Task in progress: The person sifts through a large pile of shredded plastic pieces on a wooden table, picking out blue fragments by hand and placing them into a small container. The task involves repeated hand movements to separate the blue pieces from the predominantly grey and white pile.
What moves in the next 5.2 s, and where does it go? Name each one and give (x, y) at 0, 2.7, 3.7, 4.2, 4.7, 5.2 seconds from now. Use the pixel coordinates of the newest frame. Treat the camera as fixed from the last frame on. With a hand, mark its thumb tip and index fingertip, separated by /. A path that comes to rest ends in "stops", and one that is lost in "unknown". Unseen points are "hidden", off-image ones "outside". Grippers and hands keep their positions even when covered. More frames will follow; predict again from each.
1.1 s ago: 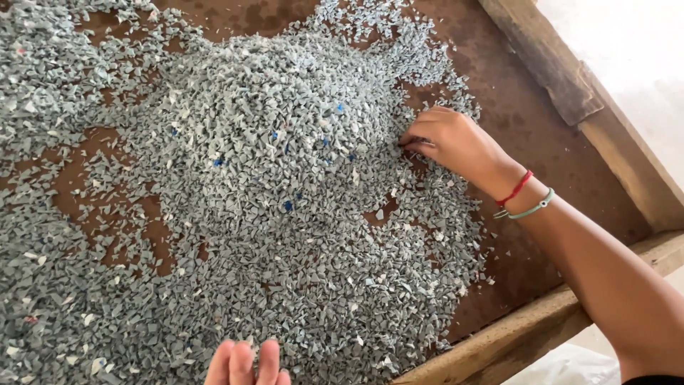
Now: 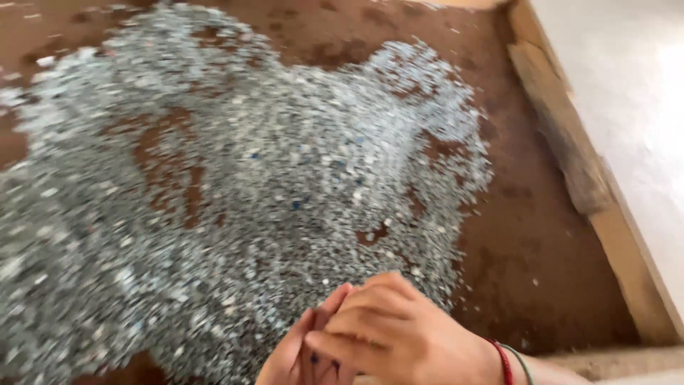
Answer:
left hand: (310, 315)/(344, 296) (597, 319)/(615, 282) (466, 199)/(445, 160) (486, 247)/(482, 207) (431, 96)/(430, 110) (402, 97)/(411, 108)
right hand: (343, 374)/(312, 341) (587, 194)/(568, 215) (596, 258)/(582, 275) unknown

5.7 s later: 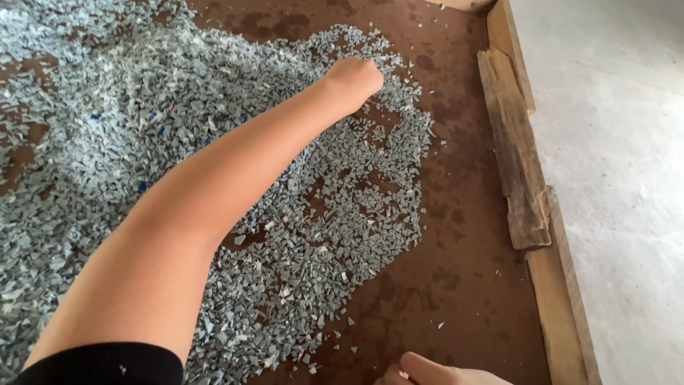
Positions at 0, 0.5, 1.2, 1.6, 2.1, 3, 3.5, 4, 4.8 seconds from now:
dark blue plastic fragment: (142, 186) (142, 186) (142, 186) (142, 186) (142, 186) (142, 186) (142, 186) (141, 204) (16, 259)
pile of grey shredded plastic: (176, 155) (176, 155) (176, 155) (176, 155) (152, 188) (164, 199) (92, 204) (107, 199) (107, 199)
left hand: (345, 81)/(352, 96) (351, 88)/(359, 93) (154, 318)/(189, 329) (1, 273)/outside outside outside outside outside outside

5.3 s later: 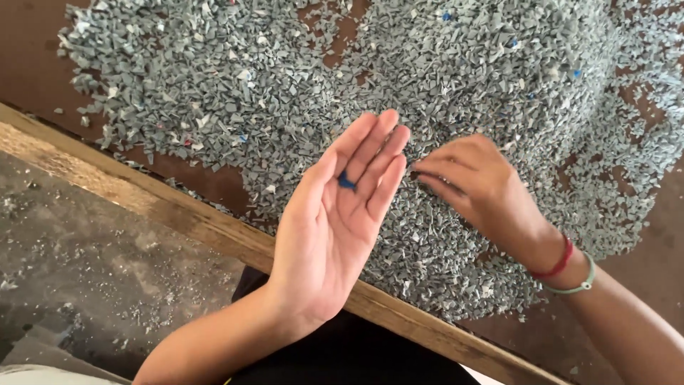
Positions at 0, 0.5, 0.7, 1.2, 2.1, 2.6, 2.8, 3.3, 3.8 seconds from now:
handful of blue plastic fragments: (346, 182) (344, 182) (342, 183) (345, 181) (239, 127) (235, 128) (237, 127) (229, 133) (230, 132)
dark blue plastic fragment: (348, 184) (346, 186) (344, 188) (347, 187) (244, 132) (235, 129) (235, 128) (224, 136) (228, 134)
left hand: (333, 150)/(373, 114) (329, 153)/(371, 115) (327, 153)/(370, 113) (334, 153)/(370, 109) (208, 98)/(235, 32) (203, 97)/(241, 44) (203, 100)/(240, 43) (193, 108)/(235, 46) (195, 107)/(235, 46)
right hand: (419, 186)/(417, 167) (411, 173)/(413, 161) (417, 173)/(416, 156) (499, 123)/(496, 138) (388, 193)/(381, 133) (398, 289)/(366, 201) (435, 305)/(383, 240) (388, 235)/(380, 157) (447, 304)/(405, 240)

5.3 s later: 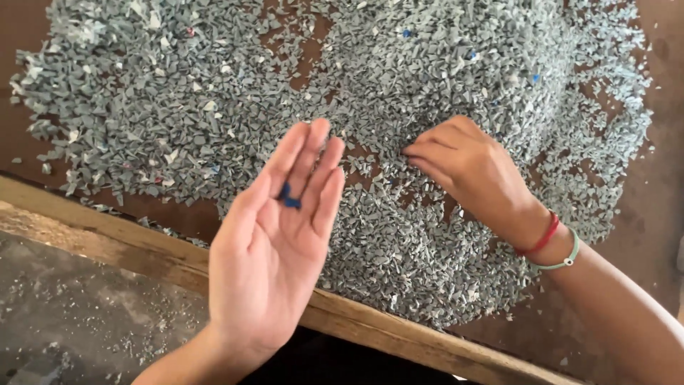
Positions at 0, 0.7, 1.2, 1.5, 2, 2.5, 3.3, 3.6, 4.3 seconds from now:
handful of blue plastic fragments: (289, 198) (336, 211) (312, 208) (311, 206) (295, 204) (306, 207) (303, 202) (304, 202) (339, 212)
left hand: (266, 171)/(303, 124) (327, 188)/(369, 150) (291, 182)/(339, 135) (287, 179)/(336, 134) (268, 181)/(316, 130) (281, 183)/(324, 133) (277, 181)/(319, 131) (278, 181)/(320, 132) (324, 187)/(374, 150)
right hand: (412, 166)/(407, 153) (382, 205)/(367, 198) (433, 148)/(431, 136) (421, 146)/(423, 132) (408, 278)/(369, 202) (521, 231)/(483, 210) (429, 221)/(404, 214) (429, 217)/(406, 215) (383, 218)/(381, 207)

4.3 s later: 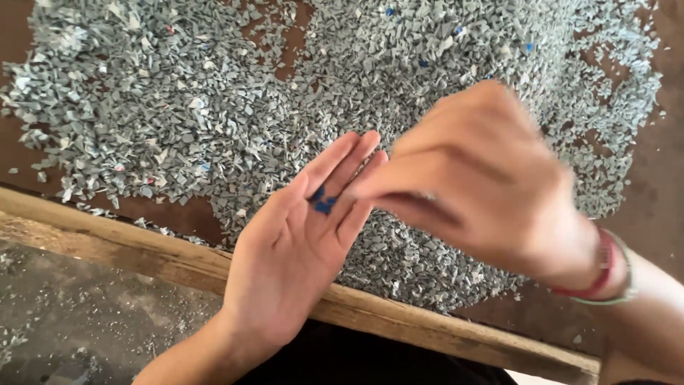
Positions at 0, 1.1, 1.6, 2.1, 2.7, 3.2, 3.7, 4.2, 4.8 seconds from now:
handful of blue plastic fragments: (323, 201) (290, 201) (293, 199) (296, 200) (294, 203) (295, 203) (286, 204) (293, 201) (290, 209)
left hand: (304, 176)/(355, 136) (266, 175)/(317, 128) (266, 173)/(317, 127) (272, 177)/(320, 127) (272, 176)/(320, 129) (274, 177)/(320, 130) (265, 178)/(310, 128) (269, 176)/(314, 127) (266, 186)/(312, 130)
right hand: (364, 203)/(361, 192) (395, 194)/(392, 177) (389, 196)/(393, 183) (419, 182)/(424, 168) (392, 200)/(395, 187) (405, 177)/(410, 178) (381, 178)/(381, 156) (388, 199)/(390, 186) (404, 165)/(409, 158)

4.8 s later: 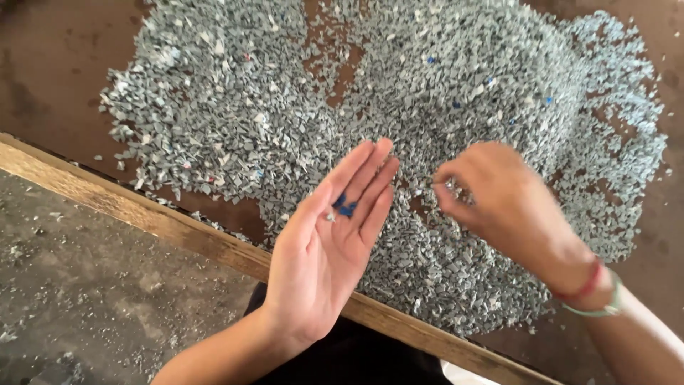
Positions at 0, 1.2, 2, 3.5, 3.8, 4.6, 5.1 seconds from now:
handful of blue plastic fragments: (344, 206) (362, 195) (377, 195) (369, 198) (370, 198) (372, 200) (374, 202)
left hand: (329, 183)/(369, 142) (345, 172)/(381, 140) (358, 173)/(392, 142) (349, 177)/(380, 143) (351, 175)/(379, 141) (354, 178)/(382, 141) (357, 178)/(387, 140)
right hand: (434, 185)/(438, 180) (499, 226)/(483, 225) (548, 322)/(512, 263) (553, 214)/(545, 201) (552, 209)/(548, 193) (556, 207)/(550, 186) (550, 205)/(552, 195)

